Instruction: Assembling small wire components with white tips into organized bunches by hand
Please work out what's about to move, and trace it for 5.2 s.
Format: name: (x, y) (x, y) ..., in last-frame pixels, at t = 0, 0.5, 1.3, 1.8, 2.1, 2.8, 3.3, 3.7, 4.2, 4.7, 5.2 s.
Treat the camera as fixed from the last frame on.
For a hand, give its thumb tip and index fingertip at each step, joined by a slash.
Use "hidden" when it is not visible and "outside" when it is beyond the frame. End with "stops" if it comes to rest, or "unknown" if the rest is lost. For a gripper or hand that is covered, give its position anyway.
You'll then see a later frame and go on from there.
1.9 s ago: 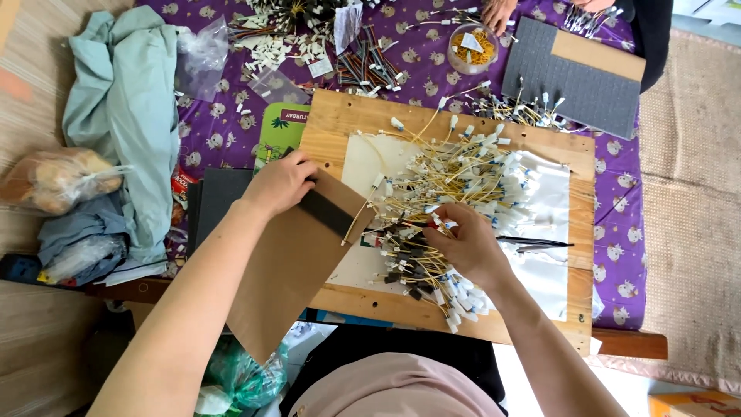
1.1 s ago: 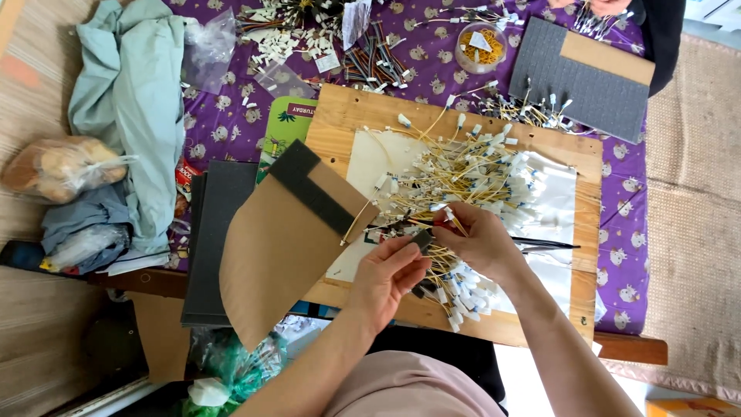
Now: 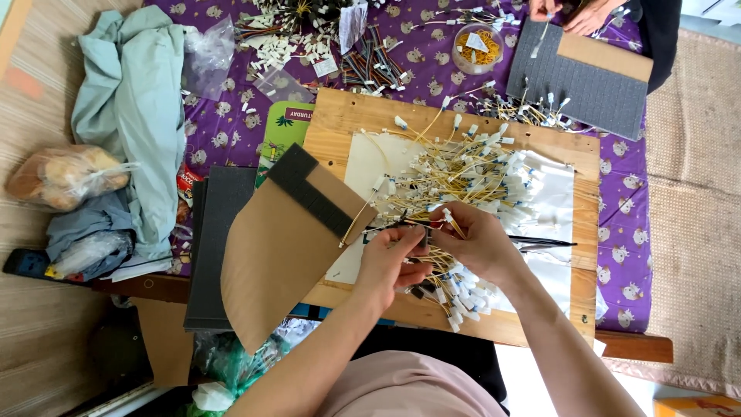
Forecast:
yellow wire with white tips: (453, 225) (453, 237) (449, 240) hidden hidden hidden hidden hidden hidden hidden hidden
yellow wire with white tips: hidden hidden hidden hidden (445, 235) (436, 225) (434, 225) (439, 226) (440, 228) (439, 231) (444, 233)
small black foam piece: (421, 240) (429, 244) (436, 240) hidden hidden hidden hidden hidden hidden hidden hidden
small black foam piece: hidden hidden hidden hidden hidden hidden hidden (352, 240) (417, 236) (418, 237) (426, 217)
left hand: (423, 229)/(414, 234) (424, 242)/(429, 231) (439, 263)/(433, 194) (427, 247)/(420, 240) (427, 242)/(426, 222) (332, 223)/(337, 217) (329, 242)/(338, 236) (345, 254)/(336, 245) (413, 248)/(409, 243) (416, 233)/(410, 235) (385, 204)/(425, 226)
right hand: (431, 234)/(432, 225) (445, 245)/(448, 243) (447, 242)/(449, 251) (518, 195)/(495, 228) (448, 235)/(439, 252) (420, 232)/(423, 224) (422, 231)/(424, 226) (424, 234)/(426, 230) (427, 232)/(424, 228) (428, 234)/(426, 229) (440, 238)/(442, 237)

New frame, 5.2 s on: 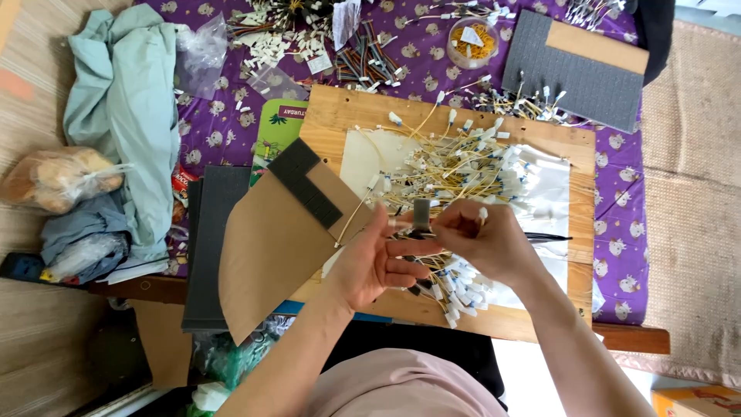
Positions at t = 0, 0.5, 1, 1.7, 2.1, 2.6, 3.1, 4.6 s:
brown backing sheet with black foam strips: (284, 236) (284, 236) (284, 236) (284, 236) (284, 236) (284, 239) (285, 227) (280, 221)
yellow wire with white tips: hidden hidden hidden hidden (401, 215) (418, 223) (420, 220) (424, 225)
small black foam piece: (421, 214) (428, 223) (430, 236) hidden hidden hidden hidden hidden
left hand: (380, 202)/(421, 223) (426, 227)/(417, 206) (431, 254)/(415, 174) (440, 242)/(437, 224) (393, 216)/(387, 217) (319, 229)/(336, 214) (322, 258)/(310, 244) (416, 224)/(404, 234)
right hand: (436, 234)/(438, 234) (444, 241)/(441, 234) (441, 239)/(439, 240) (440, 239)/(433, 236) (417, 223)/(408, 217) (424, 224)/(417, 220) (425, 226)/(418, 223) (428, 236)/(418, 225)

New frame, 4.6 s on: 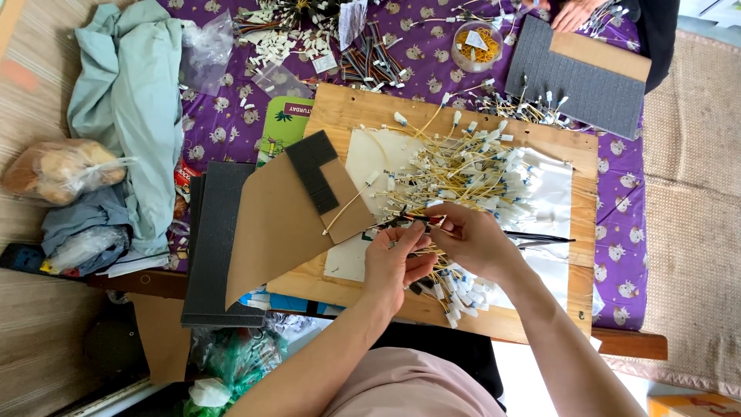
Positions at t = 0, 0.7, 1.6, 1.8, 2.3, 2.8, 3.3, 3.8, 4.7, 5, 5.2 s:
brown backing sheet with black foam strips: (289, 218) (289, 218) (289, 218) (289, 218) (289, 218) (289, 218) (289, 218) (289, 218) (294, 214) (294, 243) (297, 257)
yellow wire with white tips: (431, 224) (441, 234) (437, 245) (431, 248) (421, 255) (425, 250) (430, 249) hidden hidden hidden hidden
yellow wire with white tips: (345, 207) (345, 207) (345, 207) (345, 207) (345, 207) (345, 207) (345, 207) (346, 200) (409, 211) (405, 205) (402, 212)
small black foam piece: (419, 229) (426, 232) (423, 247) (415, 256) (404, 268) (411, 261) hidden hidden hidden hidden hidden
left hand: (422, 223)/(410, 233) (435, 248)/(426, 222) (420, 241)/(418, 205) (423, 244)/(416, 218) (419, 255)/(413, 229) (414, 245)/(414, 222) (417, 251)/(405, 232) (343, 229)/(332, 217) (321, 205)/(333, 185) (330, 225)/(339, 205) (335, 233)/(347, 223)
right hand: (435, 235)/(424, 224) (441, 239)/(439, 238) (437, 252)/(434, 254) (432, 261)/(424, 261) (421, 272)/(421, 280) (423, 264)/(422, 263) (432, 255)/(428, 256) (446, 239)/(441, 233) (427, 212)/(417, 209) (427, 211)/(416, 206) (427, 219)/(419, 218)

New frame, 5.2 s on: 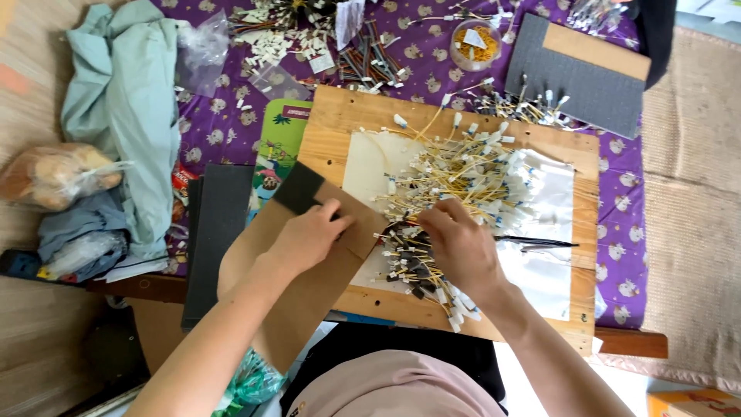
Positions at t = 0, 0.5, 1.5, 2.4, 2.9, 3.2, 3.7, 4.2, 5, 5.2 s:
yellow wire with white tips: (405, 222) (411, 222) (428, 226) (441, 244) (445, 251) (439, 258) (445, 264) (431, 272) hidden hidden
small black foam piece: hidden hidden (418, 232) (424, 249) (428, 248) (420, 249) (427, 256) hidden hidden hidden
left hand: (335, 237)/(346, 226) (340, 266)/(322, 259) (419, 238)/(411, 236) (426, 255)/(435, 231) (422, 257)/(428, 241) (411, 245)/(422, 233) (424, 287)/(420, 219) (428, 275)/(429, 254) (400, 253)/(407, 239) (400, 244)/(407, 233)
right hand: (428, 223)/(420, 222) (433, 225)/(421, 220) (437, 231)/(428, 226) (442, 246)/(439, 244) (447, 248)/(441, 244) (441, 261)/(435, 255) (443, 263)/(437, 268) (433, 273)/(427, 281) (474, 185)/(462, 185) (496, 172)/(505, 170)

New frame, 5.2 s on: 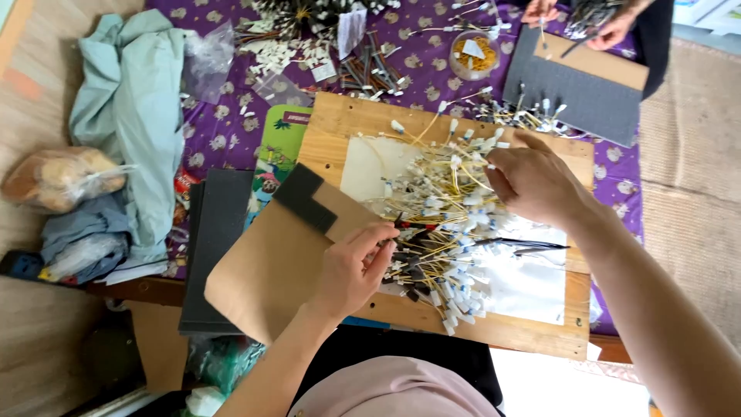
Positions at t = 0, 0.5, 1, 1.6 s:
small bunch of yellow wires with white tips: (491, 166) (523, 164) (483, 204) (497, 203)
left hand: (393, 245)/(401, 235) (424, 247)/(429, 241) (464, 192)/(467, 197) (421, 143)/(408, 128)
right hand: (488, 177)/(498, 174) (518, 155)/(528, 183) (483, 188)/(483, 212) (480, 192)/(461, 209)

